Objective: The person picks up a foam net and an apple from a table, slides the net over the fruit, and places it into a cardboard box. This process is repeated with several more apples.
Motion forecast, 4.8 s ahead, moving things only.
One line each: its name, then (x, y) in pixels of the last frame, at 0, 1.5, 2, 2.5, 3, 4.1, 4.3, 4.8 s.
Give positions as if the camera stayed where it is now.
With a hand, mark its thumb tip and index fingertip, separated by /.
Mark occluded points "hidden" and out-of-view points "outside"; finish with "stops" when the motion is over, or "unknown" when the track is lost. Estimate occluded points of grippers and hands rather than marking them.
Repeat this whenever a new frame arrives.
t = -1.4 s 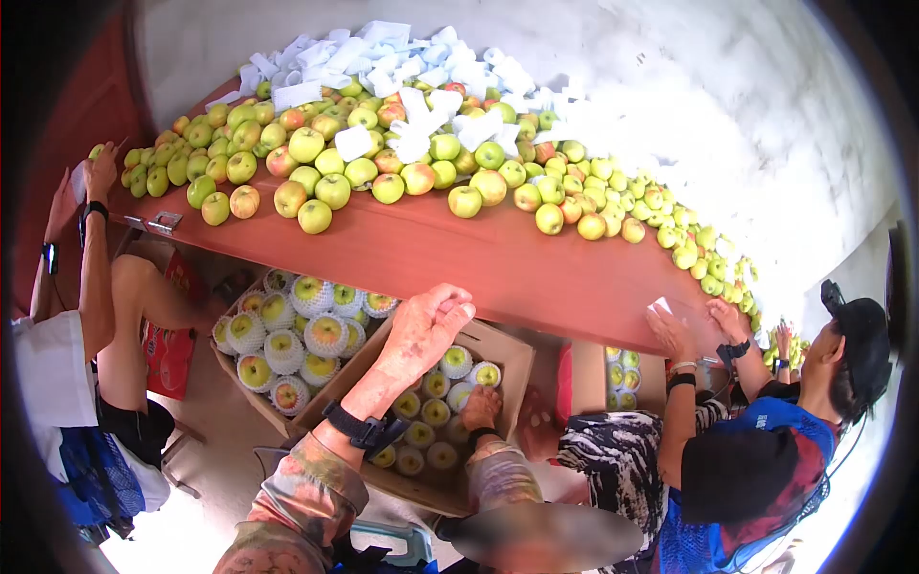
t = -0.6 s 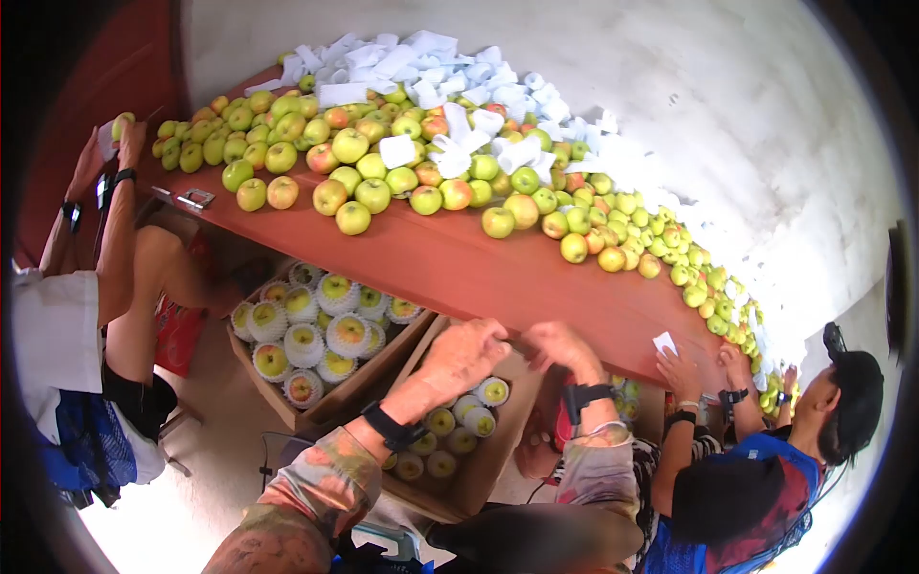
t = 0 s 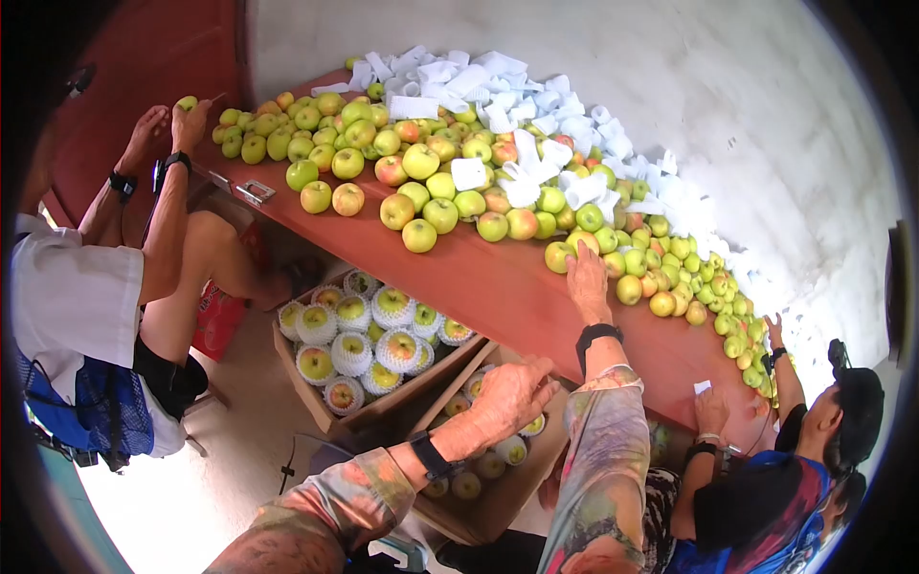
yellow-green apple: (560, 257) (510, 300) (522, 331) (527, 340) (509, 330) (505, 316) (501, 319) (481, 329)
white foam net: (583, 189) (583, 189) (583, 189) (583, 189) (579, 184) (556, 171) (540, 173) (550, 179)
left hand: (552, 386)/(551, 374) (506, 300)/(496, 275) (521, 327)/(514, 313) (529, 342)/(521, 321) (509, 341)/(498, 312) (509, 334)/(501, 303) (507, 336)/(498, 303) (479, 322)/(482, 319)
right hand: (565, 258)/(577, 242) (517, 300)/(507, 278) (587, 213)/(597, 208) (606, 193)/(644, 196) (564, 193)/(593, 180) (515, 181)/(538, 163) (541, 179)/(544, 169) (555, 206)/(560, 183)

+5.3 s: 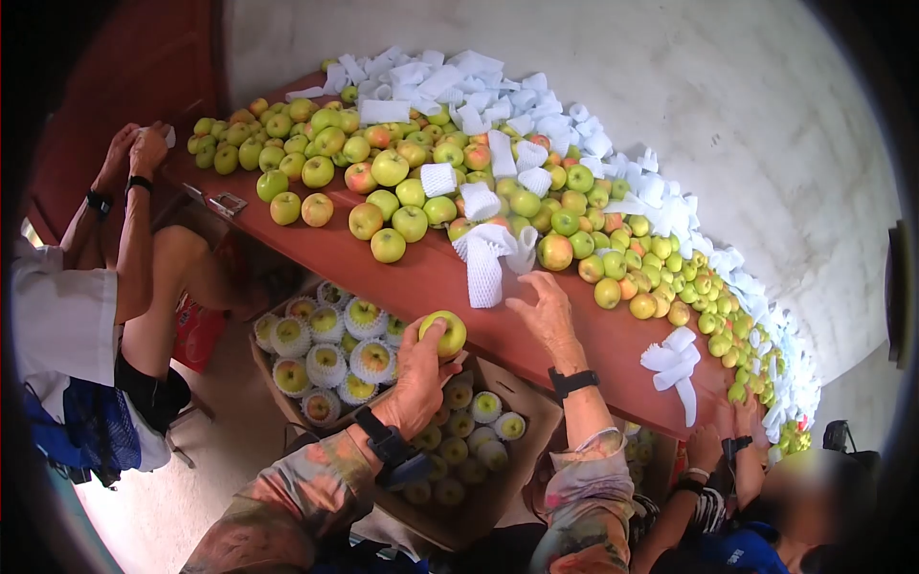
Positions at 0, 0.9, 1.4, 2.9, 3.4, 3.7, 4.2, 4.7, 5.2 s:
yellow-green apple: (442, 334) (431, 357) (437, 367) (538, 412) (547, 418) (540, 403) (556, 425) (569, 458) (581, 472)
white foam net: (485, 276) (485, 276) (470, 252) (585, 443) (595, 453) (592, 431) (607, 428) (616, 437) (616, 434)
left hand: (439, 320)/(437, 318) (433, 348)/(425, 334) (433, 358)/(426, 344) (540, 412)/(546, 389) (545, 408)/(559, 402) (532, 398)/(545, 393) (543, 420)/(569, 386) (549, 481)/(588, 418) (558, 499)/(600, 440)
right hand: (510, 305)/(523, 278) (488, 294)/(483, 259) (495, 278)/(491, 266) (600, 405)/(608, 387) (564, 415)/(562, 397) (574, 410)/(574, 407) (590, 409)/(599, 405) stops

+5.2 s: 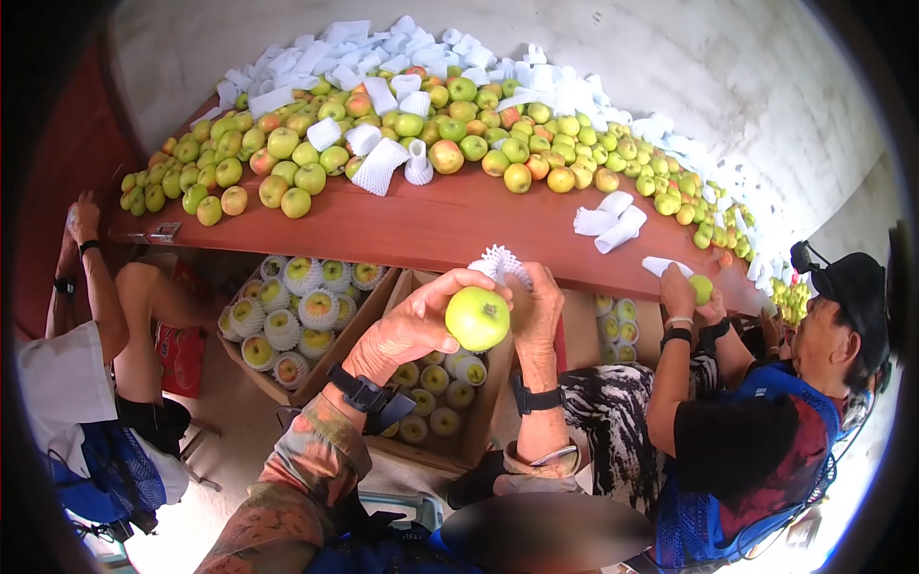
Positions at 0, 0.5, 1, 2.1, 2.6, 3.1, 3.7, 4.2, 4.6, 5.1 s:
yellow-green apple: (477, 317) (479, 307) (469, 297) (475, 293) (461, 280) (458, 273) (469, 278) (455, 284) (459, 281) (463, 288)
white foam net: (500, 268) (498, 269) (495, 269) (470, 268) (477, 277) (468, 258) (467, 260) (448, 260) (454, 260) (459, 276)
left hand: (456, 349)/(491, 282) (474, 287)/(480, 290) (467, 281)/(470, 280) (476, 307)/(475, 268) (465, 297)/(455, 259) (463, 285)/(451, 255) (444, 271)/(448, 260) (428, 264)/(428, 274) (427, 264)/(425, 261) (441, 271)/(437, 267)
right hand: (509, 277)/(519, 267) (509, 276)/(518, 269) (500, 279)/(508, 267) (492, 286)/(489, 276) (492, 280)/(492, 265) (471, 283)/(480, 261) (470, 284)/(483, 254) (456, 293)/(461, 257) (460, 288)/(467, 263) (464, 287)/(465, 261)

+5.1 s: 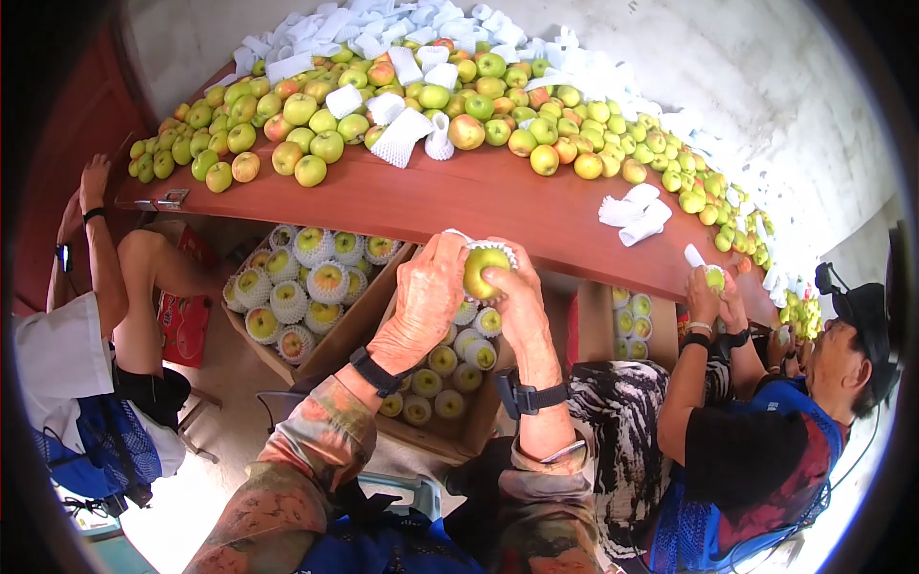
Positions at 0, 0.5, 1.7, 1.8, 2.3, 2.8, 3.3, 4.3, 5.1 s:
yellow-green apple: (485, 271) (494, 264) (480, 262) (481, 263) (468, 238) (474, 253) (479, 259) (476, 290) (498, 265)
white foam net: (482, 258) (493, 258) (479, 258) (479, 258) (475, 240) (478, 254) (482, 258) (475, 289) (493, 263)
left hand: (463, 251)/(459, 246) (480, 256)/(471, 236) (485, 272)/(475, 241) (484, 272)/(477, 237) (463, 232)/(473, 211) (472, 248)/(482, 217) (482, 257)/(489, 231) (458, 243)/(476, 253) (461, 248)/(465, 252)
right hand: (486, 270)/(489, 243) (494, 262)/(503, 238) (495, 279)/(495, 233) (495, 277)/(493, 232) (587, 246)/(584, 226) (521, 256)/(509, 270) (524, 253)/(511, 246) (490, 298)/(482, 260) (501, 273)/(509, 241)

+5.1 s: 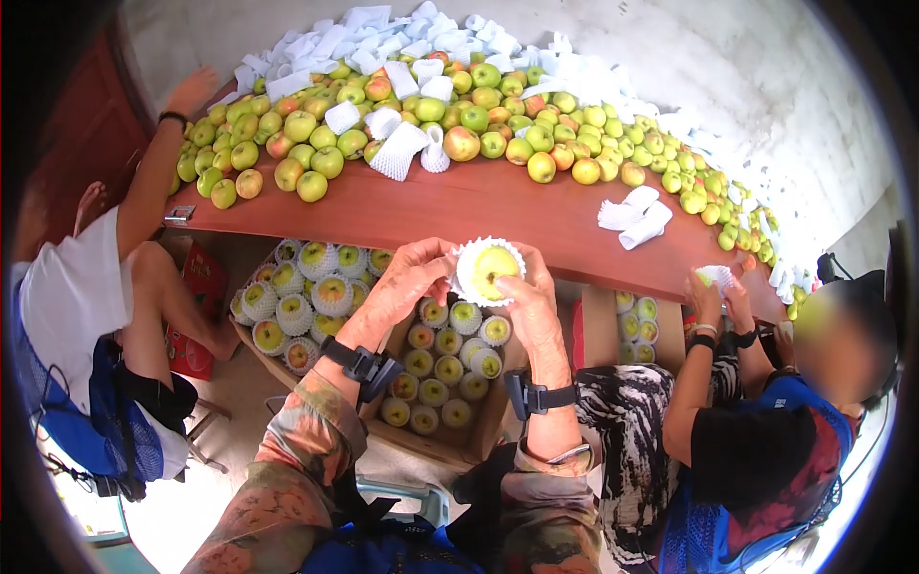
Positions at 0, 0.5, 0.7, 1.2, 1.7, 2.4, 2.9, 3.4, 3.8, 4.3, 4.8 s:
yellow-green apple: (492, 273) (473, 280) (468, 278) (467, 285) (480, 310) (464, 338) (460, 342) (458, 345) hidden hidden hidden
white foam net: (488, 271) (473, 279) (468, 278) (465, 284) (476, 311) (461, 340) (459, 342) (457, 345) hidden hidden hidden
left hand: (456, 257)/(461, 261) (454, 242)/(479, 248) (456, 249)/(469, 256) (464, 257)/(473, 249) (431, 234)/(429, 232) (443, 263)/(444, 256) (455, 281)/(456, 271) (463, 289)/(463, 281) (458, 293)/(460, 282) (465, 297)/(466, 283) (474, 304)/(471, 291)
right hand: (495, 280)/(504, 248) (477, 281)/(483, 251) (461, 291)/(473, 249) (445, 308)/(471, 250) (472, 329)/(486, 290) (461, 352)/(465, 323) (463, 353)/(461, 330) (460, 351)/(458, 327) (456, 352)/(455, 332) (459, 358)/(459, 330) (470, 344)/(471, 333)

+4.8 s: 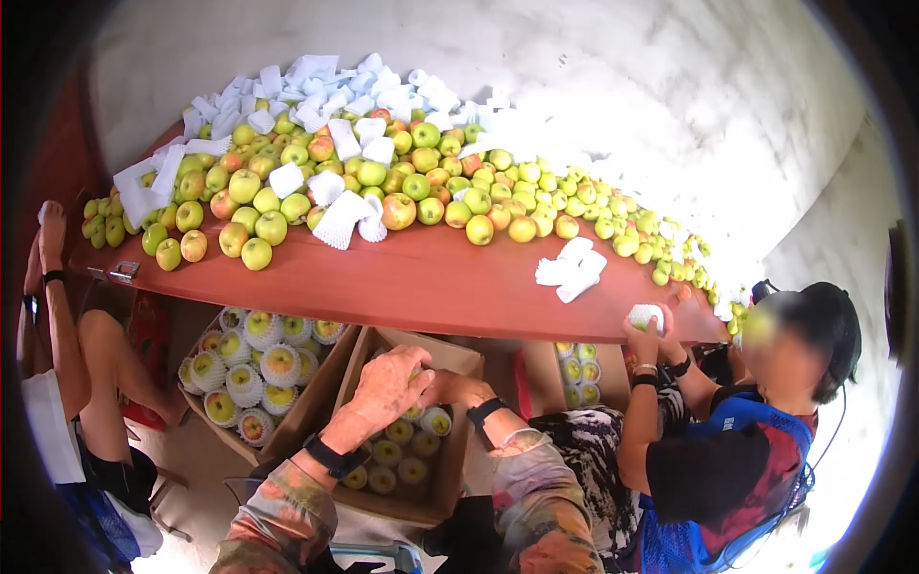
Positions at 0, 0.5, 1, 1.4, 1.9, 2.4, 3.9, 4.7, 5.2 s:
yellow apple with blush: (480, 230) (480, 230) (479, 229) (482, 235) (487, 238) (359, 240) (401, 390) (431, 352) (442, 354)
wide white foam net: (342, 220) (342, 220) (342, 220) (342, 220) (342, 220) (340, 220) (398, 327) (411, 337) (415, 340)
left hand: (427, 375)/(423, 362) (422, 375)/(420, 360) (423, 381)/(419, 365) (421, 384)/(417, 367) (420, 387)/(415, 368) (427, 394)/(418, 378) (380, 322)/(366, 326) (394, 338)/(391, 329) (395, 340)/(392, 326)
right hand: (420, 406)/(420, 395) (439, 316)/(437, 314) (481, 246)/(474, 216) (481, 240)/(479, 223) (476, 244)/(495, 227) (355, 258)/(357, 223) (406, 409)/(402, 363) (453, 355)/(438, 333) (445, 357)/(431, 339)

